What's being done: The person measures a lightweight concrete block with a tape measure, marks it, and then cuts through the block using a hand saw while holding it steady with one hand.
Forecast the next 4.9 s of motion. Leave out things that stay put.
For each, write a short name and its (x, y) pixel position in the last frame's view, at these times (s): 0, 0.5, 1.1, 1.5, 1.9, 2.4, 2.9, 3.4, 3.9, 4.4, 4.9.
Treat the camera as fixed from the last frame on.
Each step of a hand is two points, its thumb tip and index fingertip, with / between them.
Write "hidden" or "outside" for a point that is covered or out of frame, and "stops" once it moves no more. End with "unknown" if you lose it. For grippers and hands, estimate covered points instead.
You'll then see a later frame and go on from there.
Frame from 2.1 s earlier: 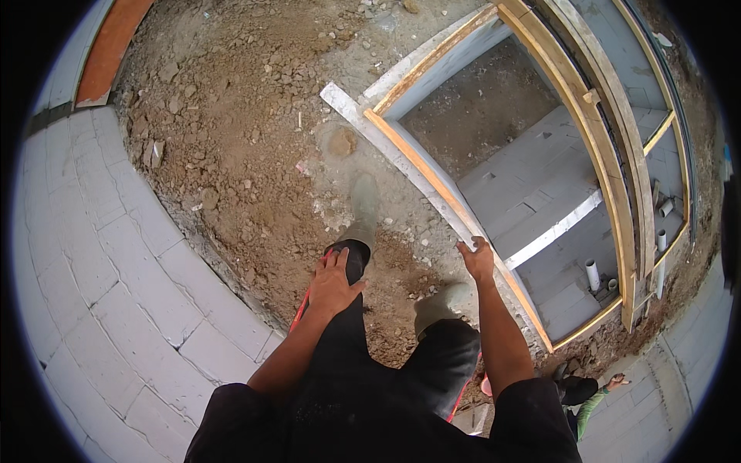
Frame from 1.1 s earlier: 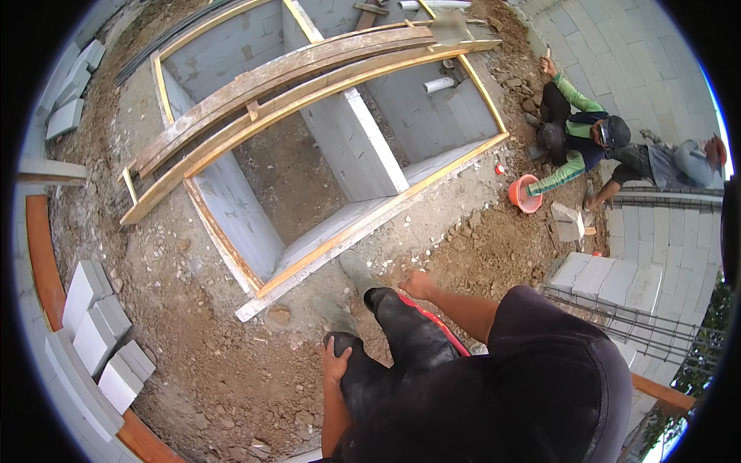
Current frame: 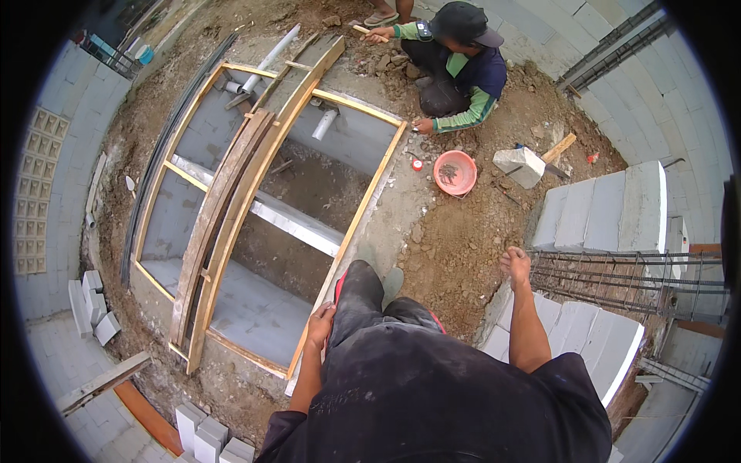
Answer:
left hand: (335, 306)/(331, 305) (325, 263)/(324, 268) (352, 224)/(351, 231) (355, 202)/(351, 212) (352, 219)/(351, 225) (372, 169)/(365, 180) (485, 84)/(474, 90) (487, 39)/(479, 43) (522, 29)/(513, 30) (552, 72)/(545, 72) (561, 75)/(555, 75)
right hand: (508, 247)/(506, 247) (462, 299)/(460, 302) (478, 151)/(476, 154) (483, 178)/(481, 181) (493, 199)/(491, 202) (502, 167)/(495, 176) (536, 103)/(533, 110) (541, 128)/(539, 134) (472, 73)/(466, 72) (543, 114)/(538, 116) (538, 152)/(531, 152)

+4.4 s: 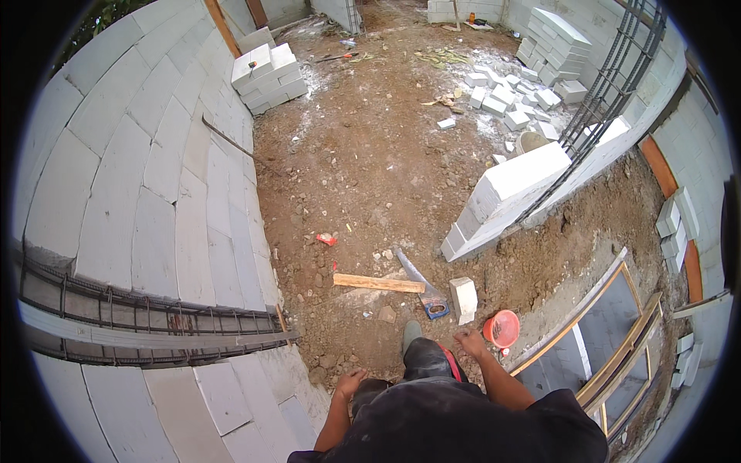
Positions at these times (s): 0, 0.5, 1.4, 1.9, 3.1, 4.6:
orange and black tape measure: (252, 65) (252, 65) (252, 65) (252, 65) (252, 65) (326, 43)
left hand: (363, 369)/(362, 371) (334, 355)/(334, 358) (335, 205)/(335, 211) (298, 159)/(300, 172) (264, 70)/(256, 80) (325, 29)/(328, 34)
right hand: (455, 335)/(455, 335) (468, 303)/(470, 307) (393, 192)/(409, 198) (385, 130)/(394, 138) (351, 32)/(355, 36) (321, 24)/(327, 32)

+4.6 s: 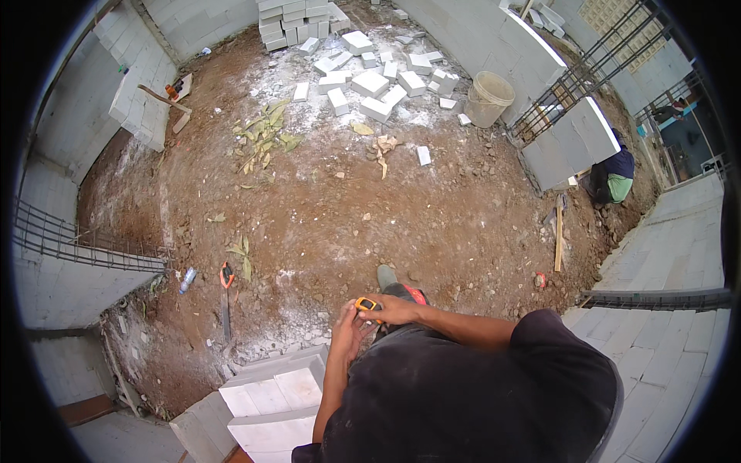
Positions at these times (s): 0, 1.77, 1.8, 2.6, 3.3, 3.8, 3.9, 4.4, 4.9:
orange and black tape measure: (367, 306) (272, 272) (272, 273) (235, 299) (308, 408) (301, 421) (294, 411) (294, 395) (309, 374)
white lightweight concrete block: (278, 429) (278, 429) (278, 429) (278, 429) (278, 429) (281, 426) (276, 417) (270, 405) (270, 405)
left hand: (354, 306)/(358, 299) (279, 293)/(294, 288) (275, 296)/(292, 292) (213, 298)/(233, 323) (330, 400)/(332, 394) (322, 408)/(327, 403) (313, 397)/(316, 392) (286, 393)/(306, 397) (304, 387)/(313, 387)
right hand: (360, 314)/(357, 302) (276, 291)/(290, 289) (271, 297)/(288, 289) (223, 304)/(227, 300) (226, 413)/(218, 412) (242, 420)/(233, 417) (234, 413)/(227, 409) (289, 395)/(290, 390) (283, 406)/(279, 406)

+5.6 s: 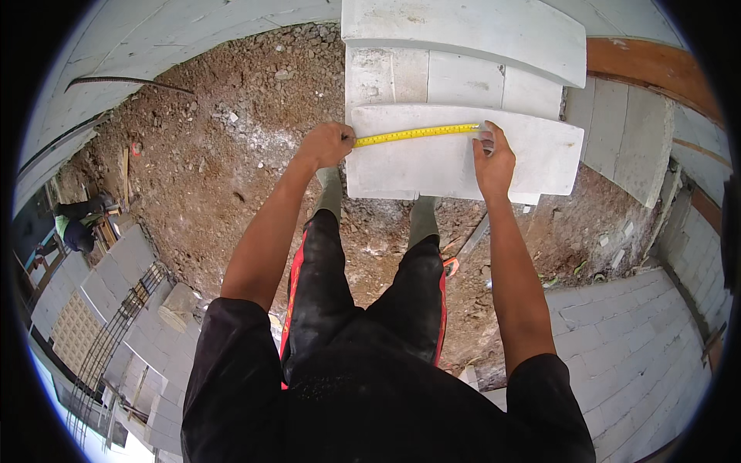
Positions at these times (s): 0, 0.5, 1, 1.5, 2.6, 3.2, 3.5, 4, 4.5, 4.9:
orange and black tape measure: (347, 140) (346, 114) (346, 113) (345, 113) (345, 111) (344, 117) (350, 202) (340, 241) (307, 212) (322, 196)
white lightweight concrete block: (463, 152) (463, 152) (463, 152) (463, 152) (463, 152) (463, 152) (463, 152) (463, 152) (463, 152) (470, 108)
left hand: (353, 140)/(352, 139) (349, 116)/(348, 113) (351, 116)/(350, 113) (350, 117)/(349, 115) (348, 115)/(347, 114) (346, 114)/(340, 112) (346, 198)/(345, 197) (357, 247)/(339, 229) (318, 211)/(306, 207) (293, 168)/(283, 161)
right hand: (480, 141)/(487, 126) (485, 127)/(483, 117) (497, 127)/(495, 118) (490, 127)/(489, 119) (483, 119)/(484, 113) (476, 123)/(480, 119) (466, 198)/(467, 195) (409, 267)/(411, 258) (543, 217)/(547, 213) (601, 135)/(608, 134)

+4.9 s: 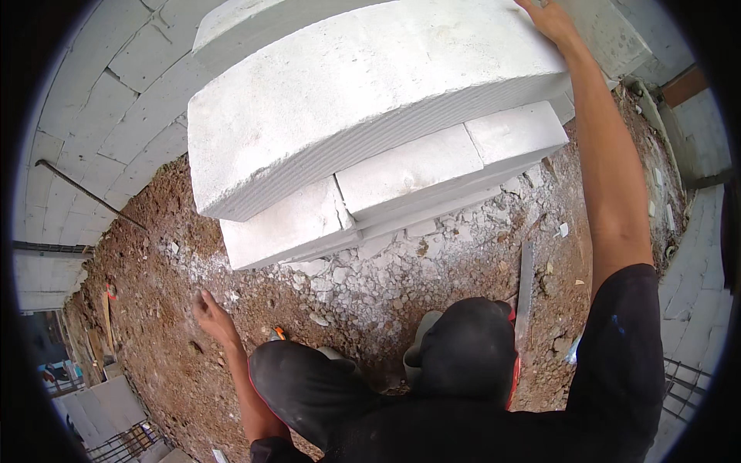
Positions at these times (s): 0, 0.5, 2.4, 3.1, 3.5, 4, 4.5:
white lightweight concrete block: (370, 93) (362, 78) hidden (400, 106) (419, 87) (403, 70) (403, 73)
hand saw with orange handle: (523, 307) (523, 307) (504, 303) (513, 311) (629, 336) (512, 78) (490, 47)
left hand: (204, 292)/(199, 289) (209, 152)/(175, 150) unknown
right hand: outside/(529, 7) outside/(535, 21) (481, 365)/(497, 360) (504, 373)/(505, 371) (601, 442)/(608, 424) (571, 361)/(585, 267) (564, 288)/(561, 198)

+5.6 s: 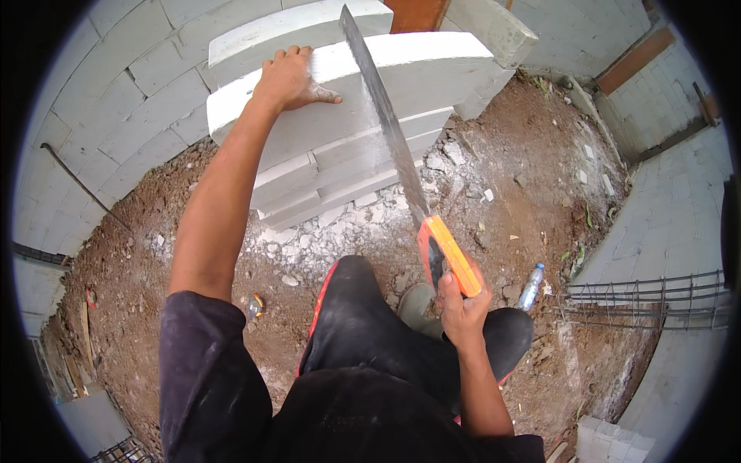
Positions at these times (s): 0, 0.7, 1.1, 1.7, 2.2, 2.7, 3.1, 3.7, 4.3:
hand saw with orange handle: (408, 174) (428, 184) (400, 133) (440, 210) (445, 173) (452, 138) (436, 107) (393, 56) (375, 40)
left hand: (335, 103)/(305, 53) (336, 100)/(305, 51) (334, 100)/(303, 52) (333, 101)/(303, 51) (340, 104)/(307, 56) (349, 104)/(314, 62) stops
right hand: (442, 265)/(445, 246) (486, 279)/(479, 245) (460, 195)/(454, 179) (490, 275)/(484, 250) (497, 264)/(494, 226) (539, 221)/(529, 189) (533, 184)/(525, 157) (467, 103)/(470, 104) (428, 77)/(433, 87)

